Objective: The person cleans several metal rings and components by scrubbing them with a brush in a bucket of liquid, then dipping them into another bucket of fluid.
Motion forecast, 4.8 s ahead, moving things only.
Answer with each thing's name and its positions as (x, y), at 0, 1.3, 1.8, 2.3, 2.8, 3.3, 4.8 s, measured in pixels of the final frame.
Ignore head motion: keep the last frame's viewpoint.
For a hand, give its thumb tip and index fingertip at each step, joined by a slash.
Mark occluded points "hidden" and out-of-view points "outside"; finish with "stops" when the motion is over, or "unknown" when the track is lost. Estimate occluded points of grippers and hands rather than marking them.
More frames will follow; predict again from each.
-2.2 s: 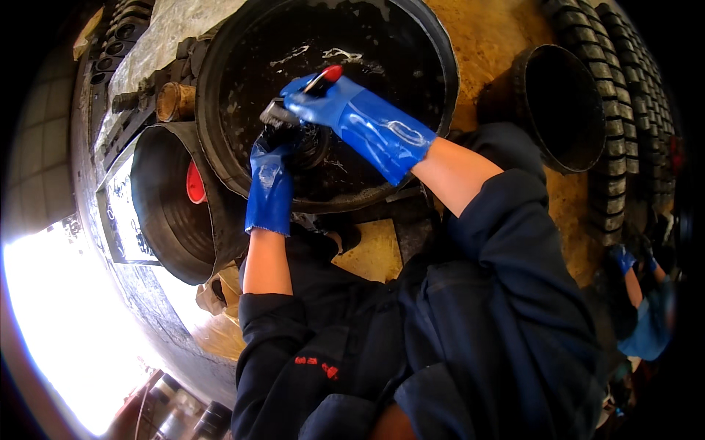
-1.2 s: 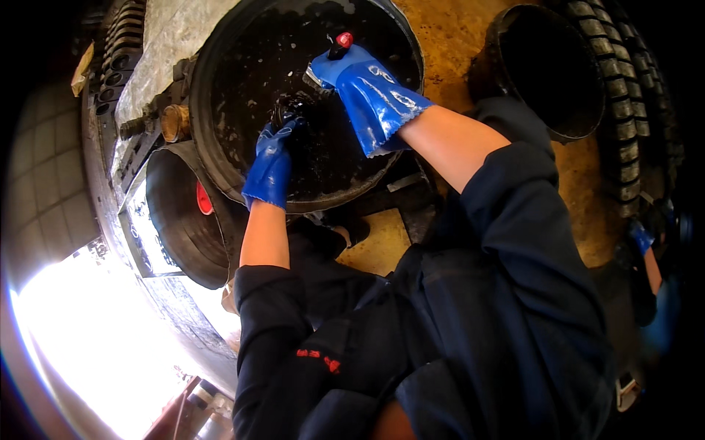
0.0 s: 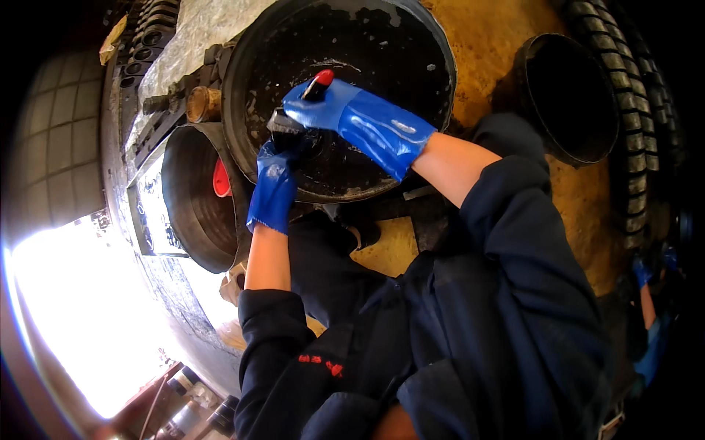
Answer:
brush with red-tipped black handle: (305, 100) (367, 77) (363, 57) (366, 55) (367, 77) (373, 74) (339, 79)
bunch of metal rings: (293, 145) (317, 133) (329, 128) (331, 122) (328, 126) (325, 130) (292, 129)
left hand: (306, 141)/(304, 127) (314, 134)/(311, 122) (334, 123)/(336, 121) (331, 127)/(327, 125) (339, 144)/(336, 139) (311, 153)/(313, 149) (285, 139)/(285, 126)
right hand: (288, 114)/(294, 115) (352, 83)/(361, 89) (351, 61)/(361, 69) (354, 56)/(361, 66) (362, 87)/(370, 87) (357, 89)/(365, 91) (322, 87)/(335, 98)

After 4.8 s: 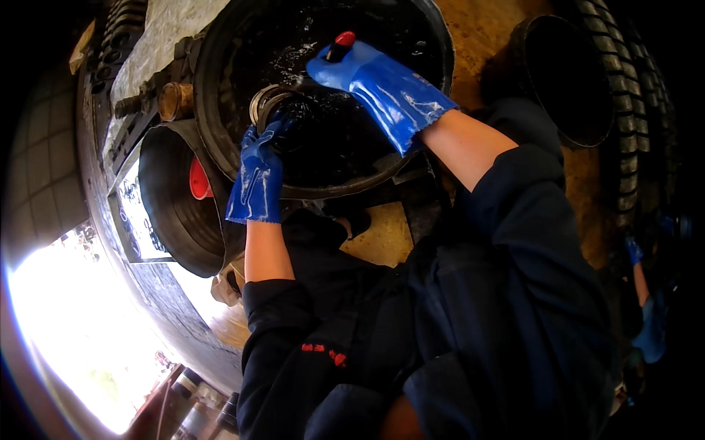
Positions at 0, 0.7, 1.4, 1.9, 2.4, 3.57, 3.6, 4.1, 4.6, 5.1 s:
brush with red-tipped black handle: (329, 58) (331, 68) (338, 70) (346, 49) (344, 51) (325, 61) (327, 64) (320, 67) (348, 66) (341, 75)
bunch of metal rings: (277, 115) (277, 124) hidden hidden hidden (274, 105) (274, 107) (294, 119) (283, 117) (287, 107)
left hand: (270, 127)/(268, 113) (269, 129)/(263, 115) (308, 118)/(319, 121) (326, 119)/(326, 117) (319, 117)/(330, 120) (276, 129)/(266, 109) (277, 126)/(266, 108) (287, 131)/(275, 117) (276, 126)/(259, 117) (273, 106)/(278, 104)
right hand: (311, 68)/(325, 80) (310, 79)/(320, 88) (333, 91)/(344, 83) (338, 63)/(346, 60) (339, 62)/(347, 58) (307, 69)/(318, 83) (315, 65)/(324, 80) (307, 75)/(309, 76) (335, 74)/(346, 82) (319, 85)/(333, 95)

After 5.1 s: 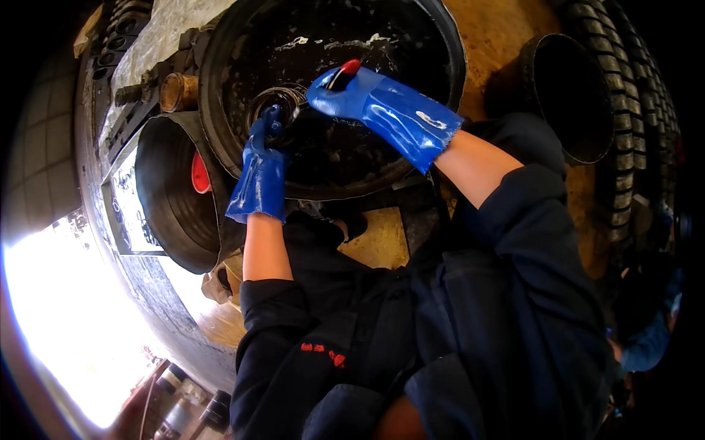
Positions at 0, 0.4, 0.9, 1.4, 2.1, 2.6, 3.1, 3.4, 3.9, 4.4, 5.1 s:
brush with red-tipped black handle: (334, 84) (309, 93) (322, 56) (337, 36) (332, 35) (343, 72) (317, 50) (300, 68) (355, 77) (321, 65) (328, 60)
bunch of metal rings: (278, 115) (263, 130) (305, 141) (323, 131) (320, 135) (300, 131) (276, 127) (280, 133) (281, 121) (279, 124) (287, 126)
left hand: (264, 114)/(268, 112) (254, 137)/(253, 132) (291, 125)/(302, 122) (313, 140)/(323, 108) (324, 119)/(329, 122) (317, 143)/(304, 131) (276, 139)/(279, 118) (281, 135)/(275, 112) (278, 126)/(269, 103) (279, 135)/(266, 110) (286, 132)/(276, 110)
right hand: (311, 94)/(325, 104) (288, 114)/(304, 118) (316, 61)/(321, 71) (327, 41)/(334, 55) (321, 39)/(327, 51) (340, 92)/(349, 89) (303, 52)/(304, 60) (280, 83)/(287, 92) (347, 84)/(360, 83) (310, 71)/(314, 80) (312, 69)/(324, 73)

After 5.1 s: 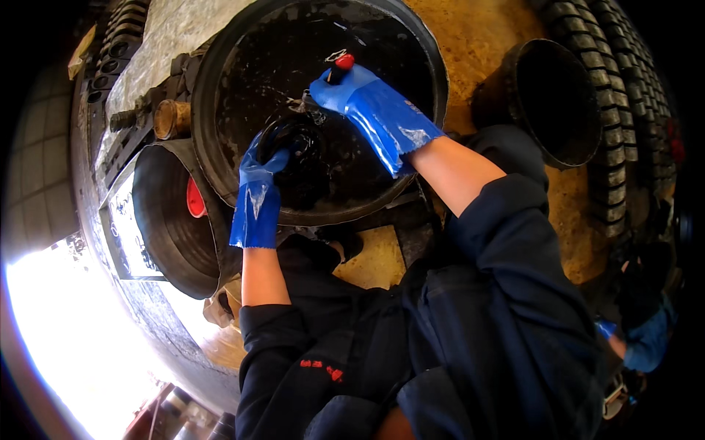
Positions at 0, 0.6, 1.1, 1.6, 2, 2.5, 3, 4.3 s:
brush with red-tipped black handle: (331, 80) (329, 85) (352, 105) (325, 114) (328, 110) (330, 87) (349, 84) (333, 109)
bunch of metal rings: (291, 145) (281, 143) (270, 144) (275, 145) (276, 139) (312, 162) (326, 159) hidden
left hand: (290, 151)/(280, 129) (270, 148)/(261, 127) (259, 146)/(259, 137) (253, 148)/(264, 137) (260, 138)/(265, 126) (300, 146)/(309, 142) (326, 167)/(328, 151) (328, 175)/(326, 157)
right hand: (315, 90)/(326, 93) (311, 94)/(318, 94) (348, 116)/(359, 110) (311, 128)/(326, 135) (306, 116)/(317, 123) (317, 95)/(328, 104) (341, 87)/(349, 100) (320, 119)/(330, 123)

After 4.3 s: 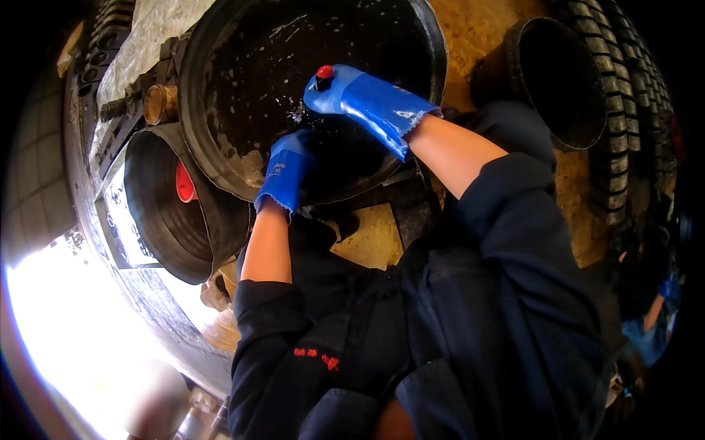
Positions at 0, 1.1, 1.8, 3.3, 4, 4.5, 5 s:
brush with red-tipped black handle: (323, 85) (308, 160) (339, 65) (336, 70) (342, 61) (340, 64) (344, 73)
left hand: (319, 153)/(318, 135) (298, 154)/(303, 141) (293, 137)/(293, 130) (266, 115)/(270, 102) (303, 139)/(315, 120) (293, 150)/(315, 133) (292, 151)/(288, 143)
right hand: (310, 96)/(320, 100) (307, 166)/(312, 161) (324, 77)/(334, 77) (321, 82)/(332, 87) (330, 65)/(339, 73) (329, 70)/(336, 77) (336, 85)/(345, 84)

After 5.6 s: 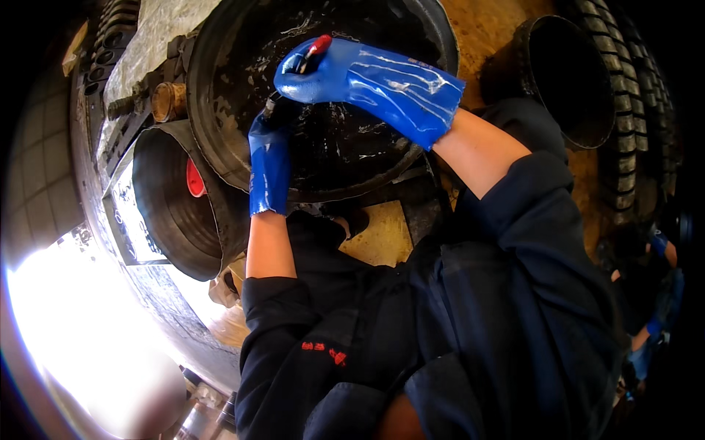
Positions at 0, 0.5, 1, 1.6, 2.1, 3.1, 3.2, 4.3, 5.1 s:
brush with red-tipped black handle: (300, 70) (378, 60) (336, 59) (352, 49) (351, 47) (312, 45) (314, 48) (317, 86) (338, 65)
bunch of metal rings: (289, 119) (299, 107) (300, 108) (307, 109) (307, 104) (296, 110) (302, 107) (273, 108) (270, 106)
left hand: (294, 117)/(286, 102) (298, 121)/(290, 101) (294, 123)/(287, 102) (322, 119)/(317, 113) (312, 126)/(323, 115) (294, 122)/(288, 102) (297, 120)/(291, 100) (274, 115)/(272, 99) (253, 114)/(256, 102)
right hand: (280, 91)/(299, 89) (355, 69)/(366, 71) (326, 66)/(332, 69) (344, 57)/(355, 62) (352, 53)/(355, 57) (305, 52)/(312, 60) (300, 55)/(310, 64) (311, 95)/(324, 97) (321, 60)/(322, 65)

